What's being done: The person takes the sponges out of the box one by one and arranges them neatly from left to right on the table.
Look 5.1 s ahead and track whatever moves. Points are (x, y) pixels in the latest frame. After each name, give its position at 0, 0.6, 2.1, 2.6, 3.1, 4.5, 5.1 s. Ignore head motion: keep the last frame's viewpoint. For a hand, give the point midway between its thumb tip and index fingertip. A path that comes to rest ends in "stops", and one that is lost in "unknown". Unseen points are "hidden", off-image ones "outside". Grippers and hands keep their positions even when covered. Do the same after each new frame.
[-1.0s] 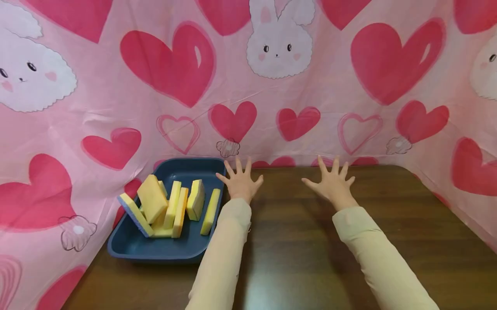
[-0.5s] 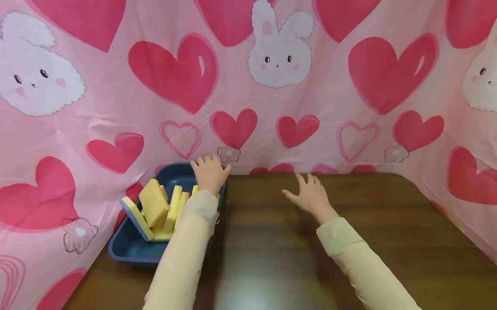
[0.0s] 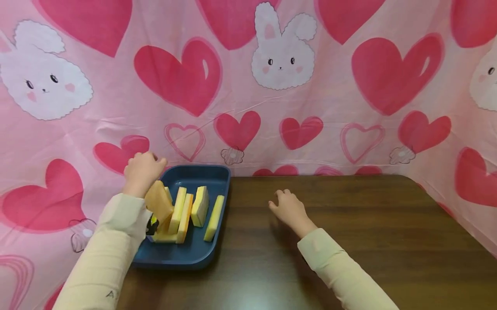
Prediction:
dark blue plastic tray: (179, 216) (179, 216) (188, 217) (200, 215) (207, 216) (239, 219) (255, 221)
left hand: (155, 166) (123, 195) unknown
right hand: (272, 201) (239, 209) (232, 212) (244, 208) (250, 208) (282, 215) (296, 216)

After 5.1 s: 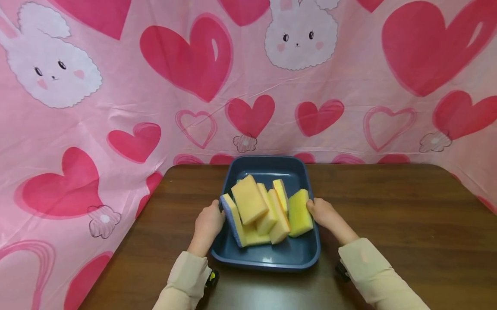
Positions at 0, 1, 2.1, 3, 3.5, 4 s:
dark blue plastic tray: (267, 213) (282, 214) (295, 215) stops
yellow sponge with orange pad: (279, 217) (279, 217) (279, 217) (279, 217) (279, 217) (308, 216)
left hand: (220, 210) (235, 215) (246, 217) stops
right hand: (312, 208) (327, 209) (340, 206) (338, 212) (344, 197) (316, 225)

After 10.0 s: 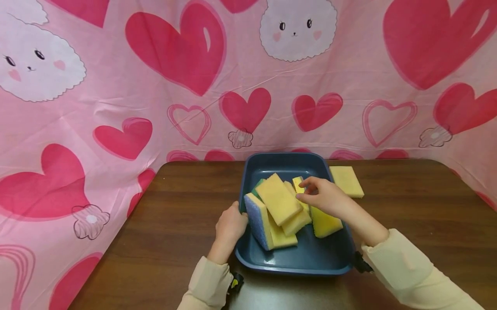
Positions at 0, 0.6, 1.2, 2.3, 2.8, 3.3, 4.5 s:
yellow kitchen sponge: (279, 199) (278, 200) (278, 200) (286, 182) (313, 161) (343, 157) (373, 172)
right hand: (299, 194) (290, 200) (293, 204) (304, 187) (332, 166) (362, 164) (394, 183)

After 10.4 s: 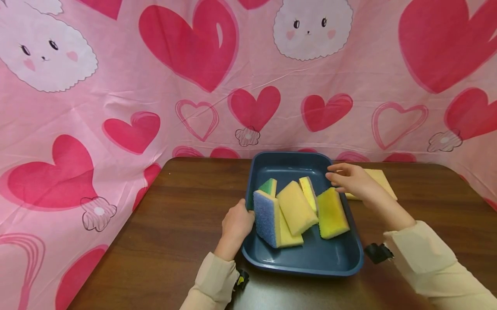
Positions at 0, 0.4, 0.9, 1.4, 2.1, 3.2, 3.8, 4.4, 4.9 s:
right hand: (329, 172) (317, 180) (308, 189) (305, 194) (303, 200) stops

